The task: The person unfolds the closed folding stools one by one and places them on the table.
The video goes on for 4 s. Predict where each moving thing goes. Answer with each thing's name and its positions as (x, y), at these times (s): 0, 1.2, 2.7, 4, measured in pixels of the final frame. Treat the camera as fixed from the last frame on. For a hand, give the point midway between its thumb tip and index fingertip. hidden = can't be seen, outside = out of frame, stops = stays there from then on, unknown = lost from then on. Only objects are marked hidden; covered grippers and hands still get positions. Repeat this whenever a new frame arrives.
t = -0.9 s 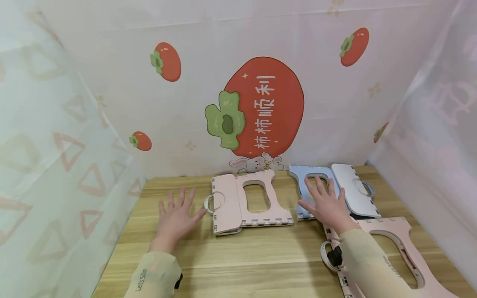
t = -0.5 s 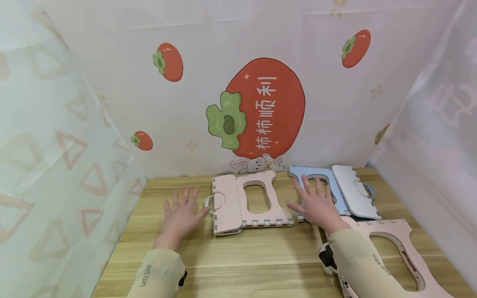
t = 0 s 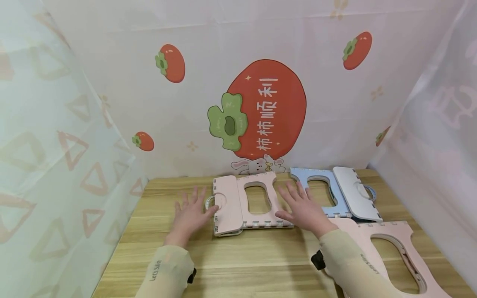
left hand: (207, 196) (210, 197) (201, 201) (205, 207)
right hand: (274, 201) (252, 225) (256, 220) (256, 219)

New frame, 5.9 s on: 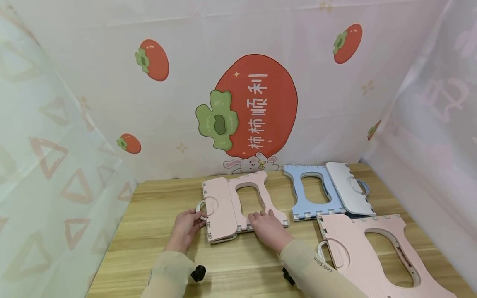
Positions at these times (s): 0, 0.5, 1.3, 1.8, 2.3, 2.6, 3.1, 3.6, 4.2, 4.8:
left hand: (197, 212) (196, 209) (196, 205) (196, 204) (195, 203) (195, 204) (195, 203) (194, 201) (191, 201) (189, 200)

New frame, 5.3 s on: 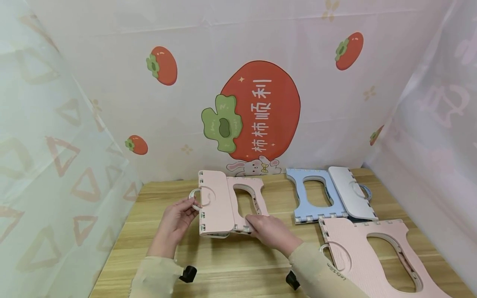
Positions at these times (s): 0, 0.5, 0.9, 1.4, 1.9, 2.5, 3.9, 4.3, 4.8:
small pink folding stool: (234, 204) (232, 203) (230, 203) (229, 203) (227, 203) (226, 203) stops
left hand: (191, 200) (189, 198) (186, 198) (184, 196) (183, 195) (183, 193) (183, 188) stops
right hand: (246, 231) (244, 231) (242, 231) (241, 233) (240, 234) (239, 235) stops

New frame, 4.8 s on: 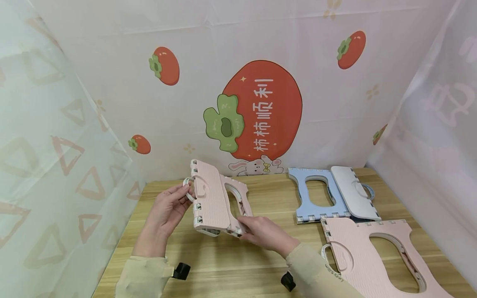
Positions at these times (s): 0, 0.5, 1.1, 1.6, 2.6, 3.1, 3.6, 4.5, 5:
left hand: (187, 185) (187, 185) (187, 183) (191, 181) (189, 179) (190, 176) (193, 176) (195, 174) (199, 172)
right hand: (237, 236) (235, 235) (233, 235) (234, 234) (230, 235) (229, 236) (228, 236) stops

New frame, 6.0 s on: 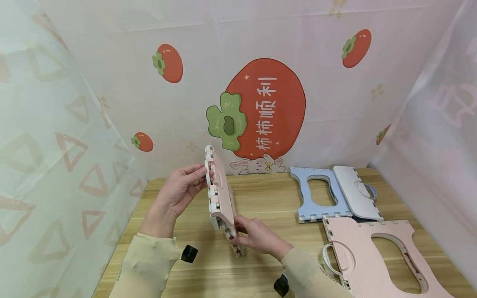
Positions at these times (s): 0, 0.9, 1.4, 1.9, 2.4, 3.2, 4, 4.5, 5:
left hand: (205, 168) (212, 166) (212, 164) (206, 166) (202, 187) (221, 225) (225, 227) stops

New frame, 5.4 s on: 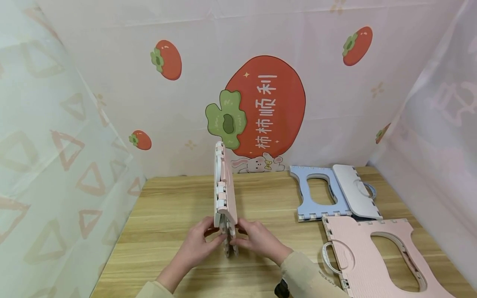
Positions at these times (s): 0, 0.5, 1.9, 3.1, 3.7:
left hand: (221, 230) (217, 232) (209, 233) (204, 234) (203, 233)

